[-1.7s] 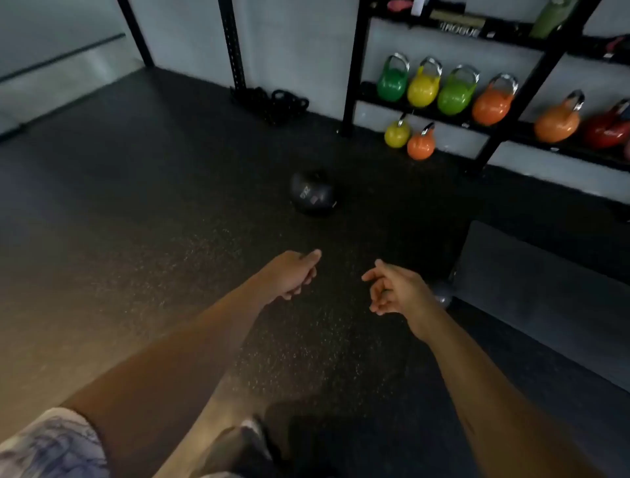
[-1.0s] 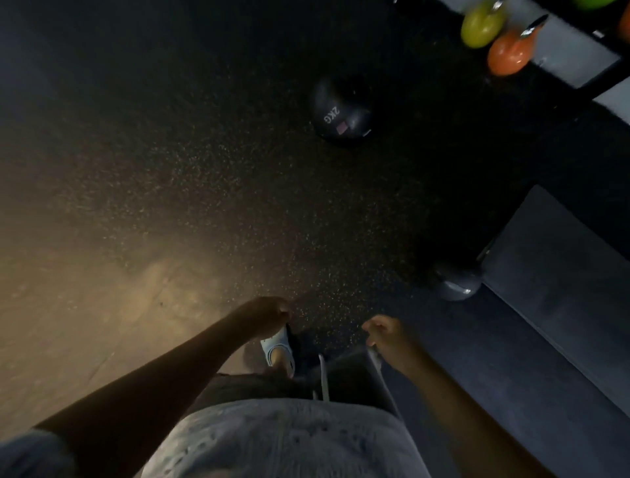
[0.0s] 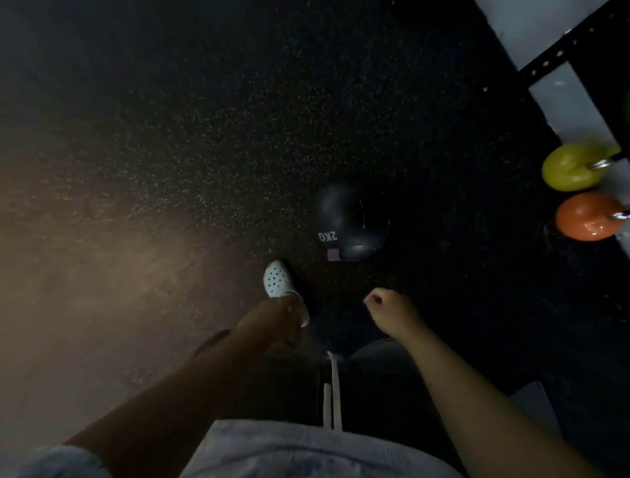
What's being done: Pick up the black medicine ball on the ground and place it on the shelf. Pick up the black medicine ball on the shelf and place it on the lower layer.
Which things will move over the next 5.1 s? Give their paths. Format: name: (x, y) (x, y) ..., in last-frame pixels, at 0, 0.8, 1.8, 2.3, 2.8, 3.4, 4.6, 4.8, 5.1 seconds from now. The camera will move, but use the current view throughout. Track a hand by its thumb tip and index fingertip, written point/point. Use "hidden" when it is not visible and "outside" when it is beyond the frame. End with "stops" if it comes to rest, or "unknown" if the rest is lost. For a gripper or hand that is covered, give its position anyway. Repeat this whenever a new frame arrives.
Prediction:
left hand: (298, 312)/(297, 310) (312, 206)/(313, 216) unknown
right hand: (371, 294)/(368, 305) (393, 201)/(383, 218) unknown

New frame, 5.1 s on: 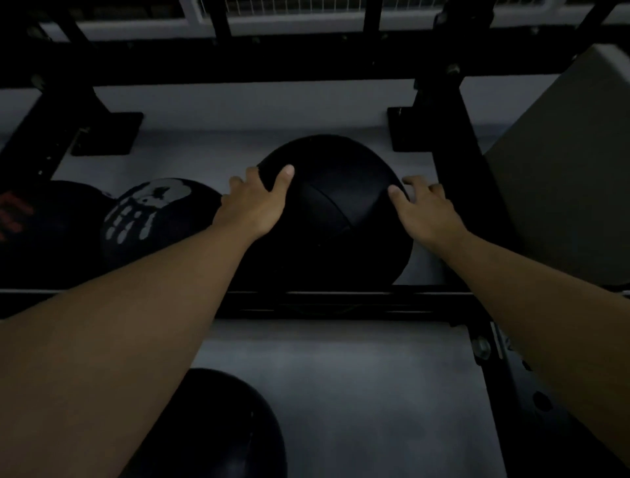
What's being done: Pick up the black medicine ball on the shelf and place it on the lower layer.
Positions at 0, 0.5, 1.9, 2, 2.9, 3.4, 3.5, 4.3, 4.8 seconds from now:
large black medicine ball with orange tag: (327, 215) (326, 215) (401, 203) (424, 249) (419, 455) outside outside outside outside
left hand: (291, 164)/(256, 164) (274, 161)/(245, 170) (231, 85)/(238, 154) (243, 118)/(243, 186) (302, 417)/(289, 398) (369, 390)/(341, 362) (369, 392)/(342, 362) outside unknown
right hand: (391, 186)/(401, 183) (400, 176)/(382, 195) outside/(567, 166) outside/(597, 198) (598, 419)/(556, 395) (453, 376)/(438, 357) (455, 377)/(440, 357) outside/(506, 444) unknown

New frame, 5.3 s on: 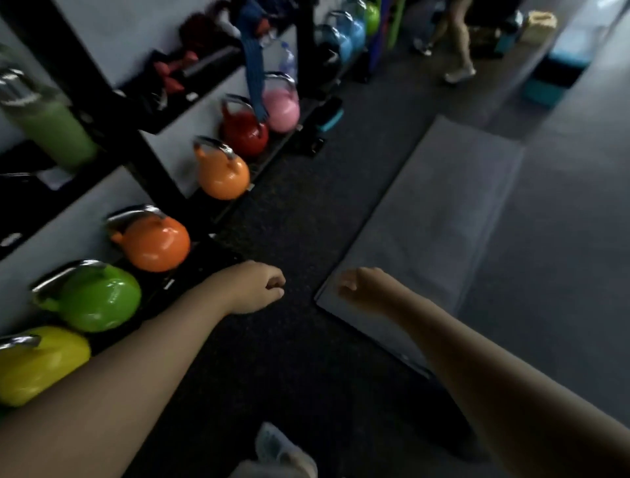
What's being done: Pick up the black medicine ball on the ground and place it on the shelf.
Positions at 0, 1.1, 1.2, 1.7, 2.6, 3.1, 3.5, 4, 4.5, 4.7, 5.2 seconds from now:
small black rubber medicine ball: hidden (473, 419) (473, 419) (468, 421) (528, 254) outside hidden hidden hidden hidden hidden
left hand: (292, 293)/(290, 285) (428, 434)/(425, 436) (431, 431)/(430, 434) (448, 387)/(453, 400) (485, 201)/(512, 213) unknown
right hand: (350, 292)/(344, 295) (492, 456)/(485, 460) (497, 464)/(488, 465) (496, 425)/(481, 422) (616, 217)/(564, 221) unknown

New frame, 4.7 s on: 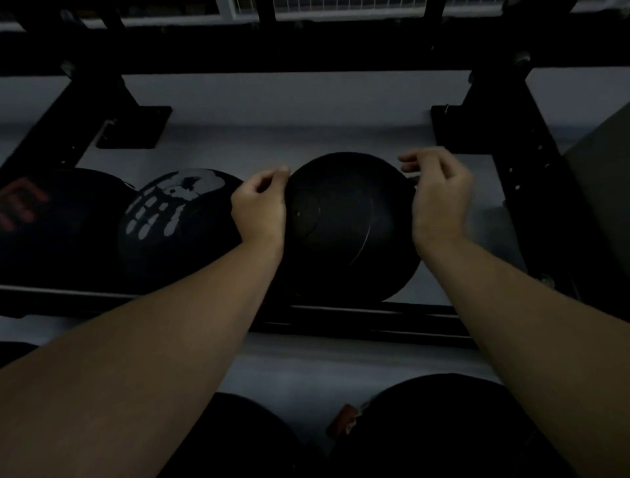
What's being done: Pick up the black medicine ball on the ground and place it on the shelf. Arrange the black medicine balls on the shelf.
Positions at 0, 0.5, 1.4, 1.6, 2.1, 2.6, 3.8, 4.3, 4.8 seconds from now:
black 2KG medicine ball with purple tag: (236, 442) (236, 442) (236, 442) (236, 442) (236, 442) (236, 442) (236, 442) (236, 442) outside
large black medicine ball with orange tag: (443, 436) (443, 436) (443, 436) (443, 436) outside outside outside outside outside
small black rubber medicine ball: (348, 229) (347, 254) (347, 254) (342, 256) stops
left hand: (285, 172)/(292, 178) (322, 206)/(323, 215) (326, 263)/(314, 225) (376, 288)/(342, 243) outside/(397, 427) outside/(390, 435) (488, 461)/(413, 398) (458, 467)/(396, 404) (146, 431)/(134, 399)
right hand: (420, 162)/(400, 165) (363, 208)/(361, 213) (374, 259)/(380, 229) (400, 302)/(393, 263) (592, 476)/(541, 412) (605, 476)/(582, 432) (554, 458)/(538, 404) (528, 455)/(521, 400) (201, 411)/(248, 396)

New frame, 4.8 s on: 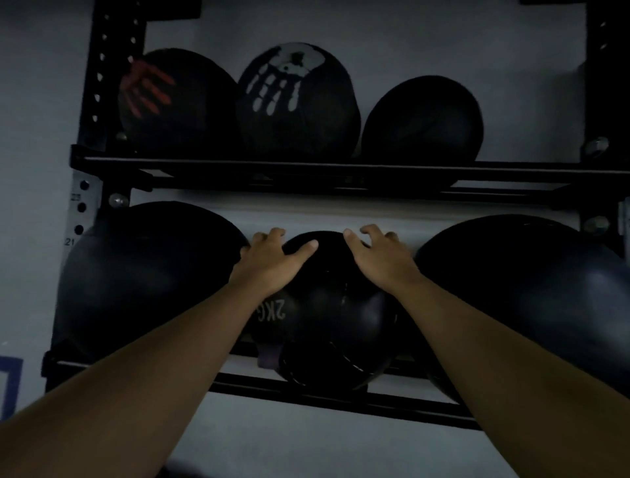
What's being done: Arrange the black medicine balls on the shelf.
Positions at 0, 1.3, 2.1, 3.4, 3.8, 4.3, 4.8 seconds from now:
left hand: (314, 240)/(284, 231) (285, 249)/(293, 243) (314, 239)/(289, 240) (312, 237)/(295, 229) (317, 264)/(296, 247) (317, 276)/(297, 244) (168, 209)/(168, 195)
right hand: (345, 230)/(359, 230) (341, 229)/(362, 241) (338, 227)/(350, 239) (334, 235)/(353, 230) (346, 261)/(363, 242) (339, 268)/(350, 244) (212, 219)/(234, 203)

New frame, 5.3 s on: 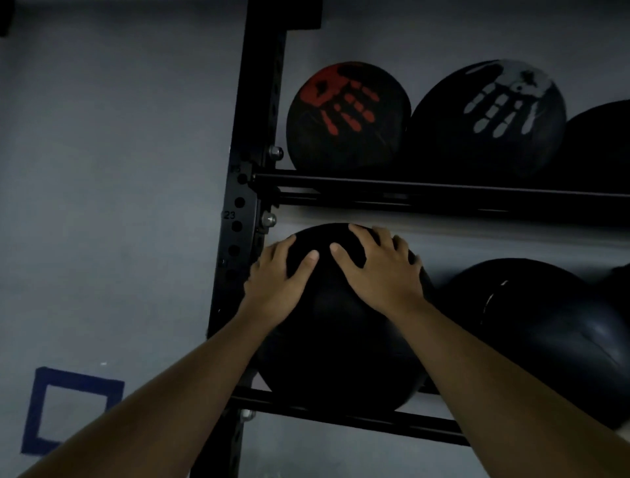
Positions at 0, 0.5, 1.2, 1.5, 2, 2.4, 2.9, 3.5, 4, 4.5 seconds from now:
small black rubber medicine ball: (600, 148) (600, 148) (600, 148) (600, 148) (606, 152) (600, 151) (599, 151) (624, 141) stops
left hand: (315, 248)/(295, 234) (319, 249)/(300, 233) (564, 174)/(546, 158) outside outside outside/(622, 97) outside/(625, 100) (474, 89)/(446, 79) (490, 91)/(461, 73) (369, 59)/(362, 48)
right hand: (338, 244)/(354, 224) (349, 247)/(362, 226) (617, 138)/(607, 128) outside outside outside outside (521, 84)/(514, 62) (523, 86)/(521, 62) (417, 61)/(423, 44)

